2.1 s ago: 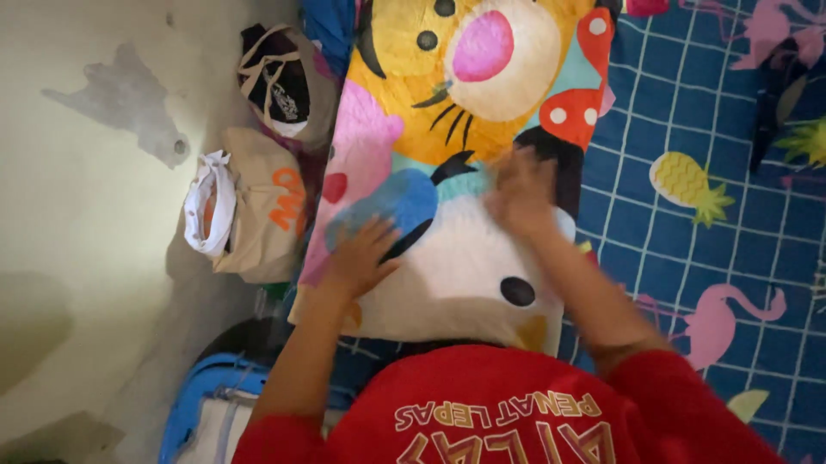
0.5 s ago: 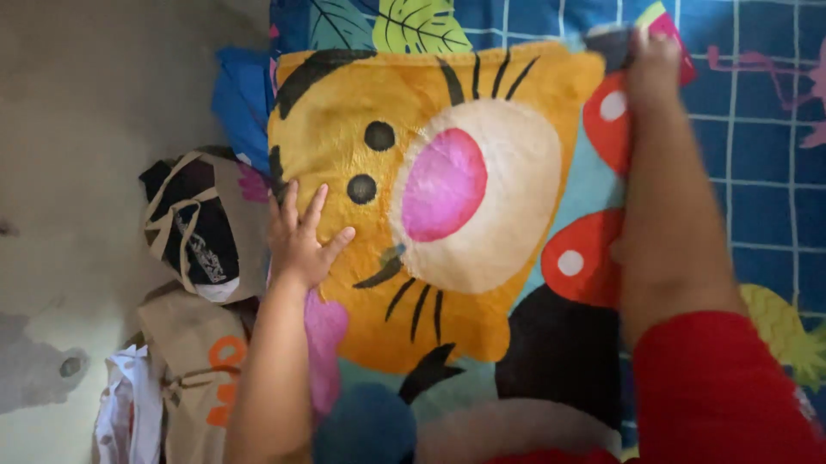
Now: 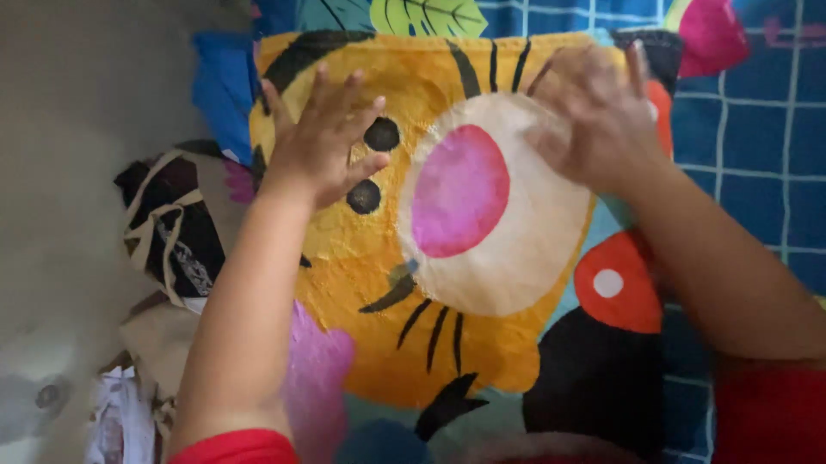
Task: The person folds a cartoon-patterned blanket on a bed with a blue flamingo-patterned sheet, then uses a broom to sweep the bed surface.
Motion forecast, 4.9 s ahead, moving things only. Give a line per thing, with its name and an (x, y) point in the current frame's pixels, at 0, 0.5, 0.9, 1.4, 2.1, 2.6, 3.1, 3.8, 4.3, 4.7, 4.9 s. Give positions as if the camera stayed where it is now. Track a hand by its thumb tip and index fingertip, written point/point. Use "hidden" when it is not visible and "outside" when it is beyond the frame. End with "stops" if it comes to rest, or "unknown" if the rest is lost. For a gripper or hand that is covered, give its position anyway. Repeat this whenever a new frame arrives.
cartoon-patterned blanket: (458, 348) (465, 350) (446, 348) (446, 348) (446, 348) (455, 382) (457, 437) outside (455, 449) (462, 420) (464, 425)
left hand: (389, 154)/(382, 95) (352, 77)/(319, 27) (342, 99)/(310, 40) (382, 430)/(371, 368) outside outside outside outside outside outside outside
right hand: (527, 131)/(531, 88) (615, 58)/(620, 57) (495, 250)/(477, 202) (541, 411)/(549, 357) outside outside outside outside outside outside outside

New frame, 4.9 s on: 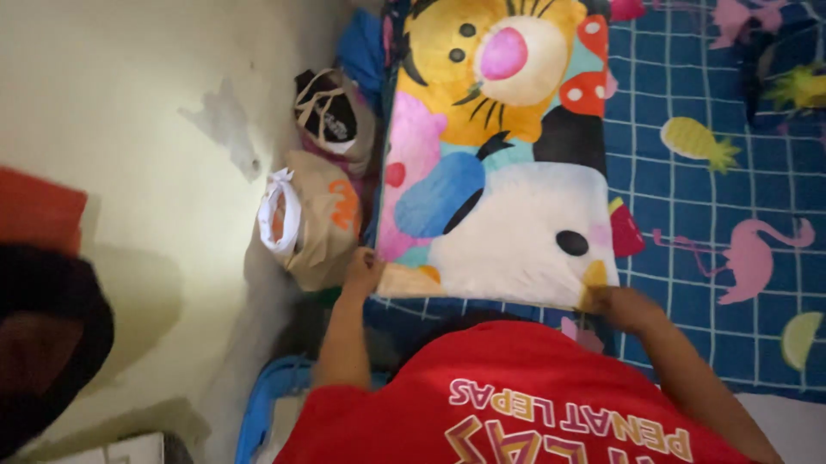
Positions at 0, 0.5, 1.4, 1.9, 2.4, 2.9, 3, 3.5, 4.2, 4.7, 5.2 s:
left hand: (384, 256)/(375, 251) (409, 259)/(395, 225) (389, 300)/(368, 275) (386, 293)/(376, 290) (385, 270)/(370, 275) (547, 285)/(564, 262) (534, 285)/(550, 260) (395, 246)/(379, 211) (391, 279)/(384, 252) (424, 287)/(403, 247) (422, 288)/(404, 248)
right hand: (597, 307)/(594, 306) (574, 266)/(600, 238) (469, 245)/(473, 218) (472, 289)/(461, 269) (599, 232)/(624, 206) (605, 261)/(625, 248) (603, 261)/(623, 249) (606, 256)/(630, 242) (556, 201)/(578, 176) (484, 214)/(481, 197) (424, 250)/(413, 244)

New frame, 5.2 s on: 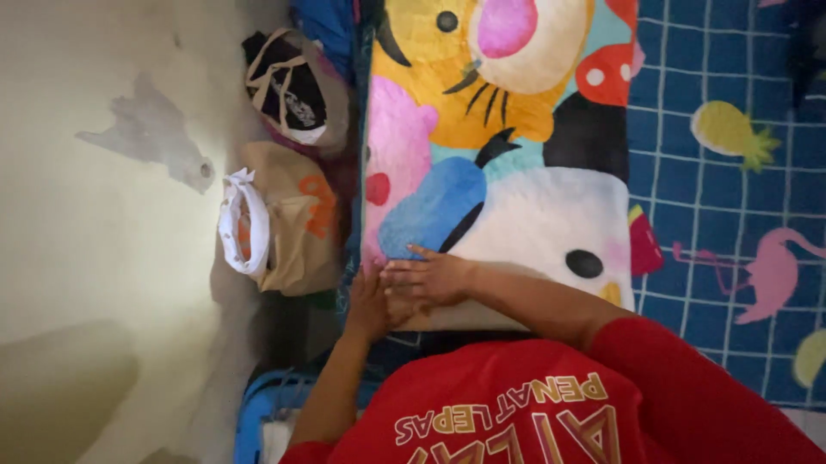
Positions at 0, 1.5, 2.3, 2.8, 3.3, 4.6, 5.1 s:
left hand: (415, 311)/(393, 269) (411, 156)/(407, 129) (410, 173)/(406, 139) (410, 172)/(405, 141) (408, 173)/(401, 144) (410, 175)/(405, 145) (415, 176)/(409, 145)
right hand: (417, 281)/(404, 271) (588, 79)/(603, 60) (455, 66)/(443, 49) outside (534, 24)/outside outside outside

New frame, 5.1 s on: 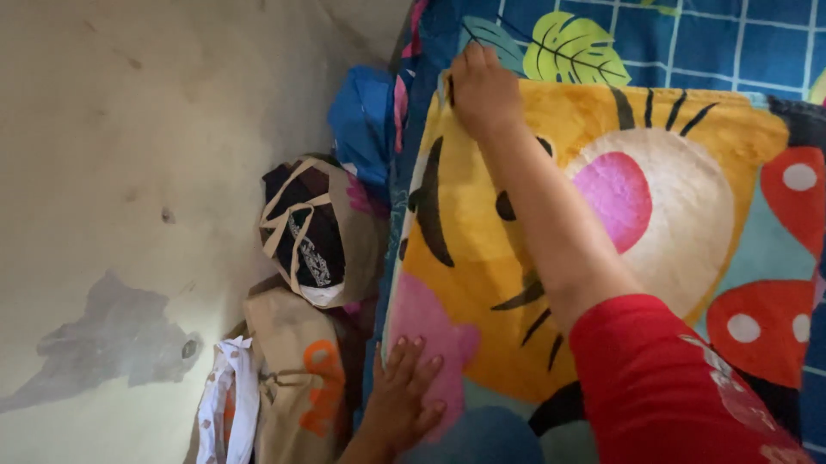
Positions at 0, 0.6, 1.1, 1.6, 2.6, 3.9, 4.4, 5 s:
cartoon-patterned blanket: (574, 374) (561, 376) (561, 376) (561, 376) (562, 392) (575, 424) (575, 424) (572, 414)
left hand: (443, 401)/(439, 357) (437, 396)/(433, 356) (438, 385)/(439, 346) outside outside outside outside outside
right hand: (456, 84)/(456, 69) (539, 312)/(523, 280) (542, 416)/(552, 361) outside outside outside outside outside

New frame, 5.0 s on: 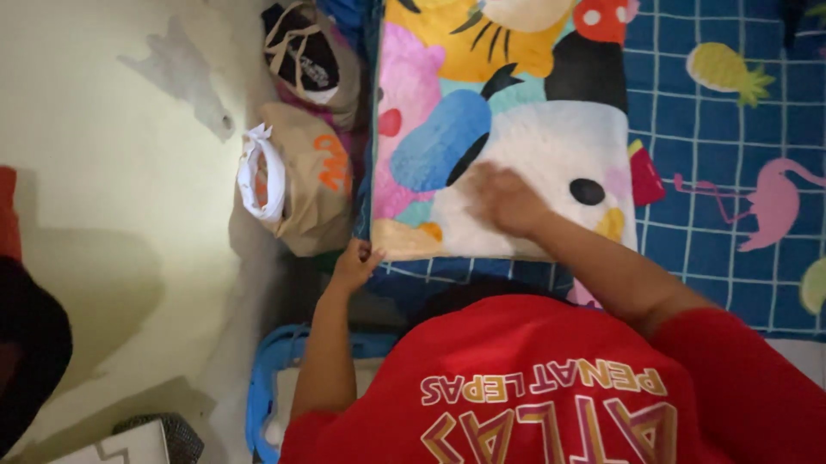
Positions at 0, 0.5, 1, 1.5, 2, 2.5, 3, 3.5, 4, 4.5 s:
cartoon-patterned blanket: (501, 97) (500, 95) (501, 92) (496, 90) (502, 77) stops
left hand: (386, 251)/(372, 246) (381, 253)/(381, 257) (381, 263)/(374, 263) (375, 263)/(368, 263) (431, 208)/(426, 168) (427, 214)/(425, 178) (426, 210)/(423, 174) (428, 208)/(424, 170) (471, 225)/(479, 192) (468, 230)/(480, 196)
right hand: (473, 211)/(468, 177) (487, 166)/(501, 129) (415, 187)/(413, 170) (402, 219)/(395, 193) (483, 208)/(491, 172) (564, 204)/(579, 176) (564, 185)/(594, 158) (586, 205)/(612, 177) (496, 217)/(498, 179) (548, 176)/(578, 142)

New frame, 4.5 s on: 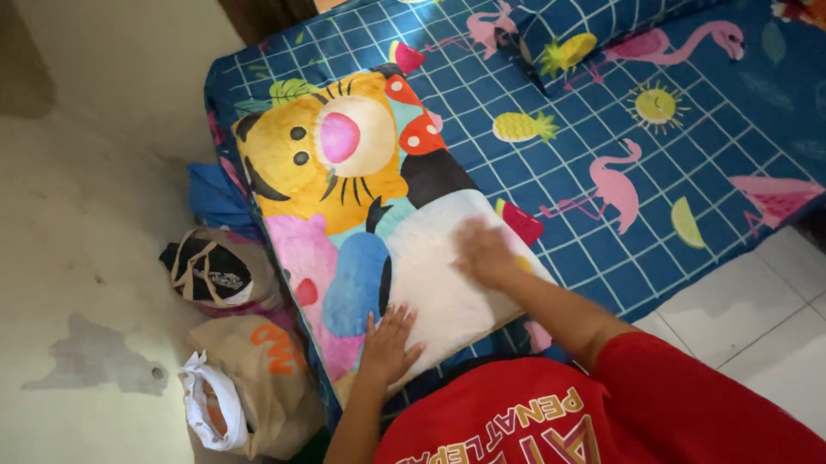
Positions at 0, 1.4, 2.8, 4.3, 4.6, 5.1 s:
left hand: (422, 347)/(415, 313) (382, 349)/(367, 320) (480, 393)/(480, 373) (375, 447)/(356, 444) (349, 433)/(338, 436) (353, 458)/(353, 463)
right hand: (456, 268)/(459, 233) (488, 294)/(485, 267) (600, 327)/(603, 325) (564, 354)/(555, 334) (550, 357)/(539, 338) (553, 361)/(541, 351)

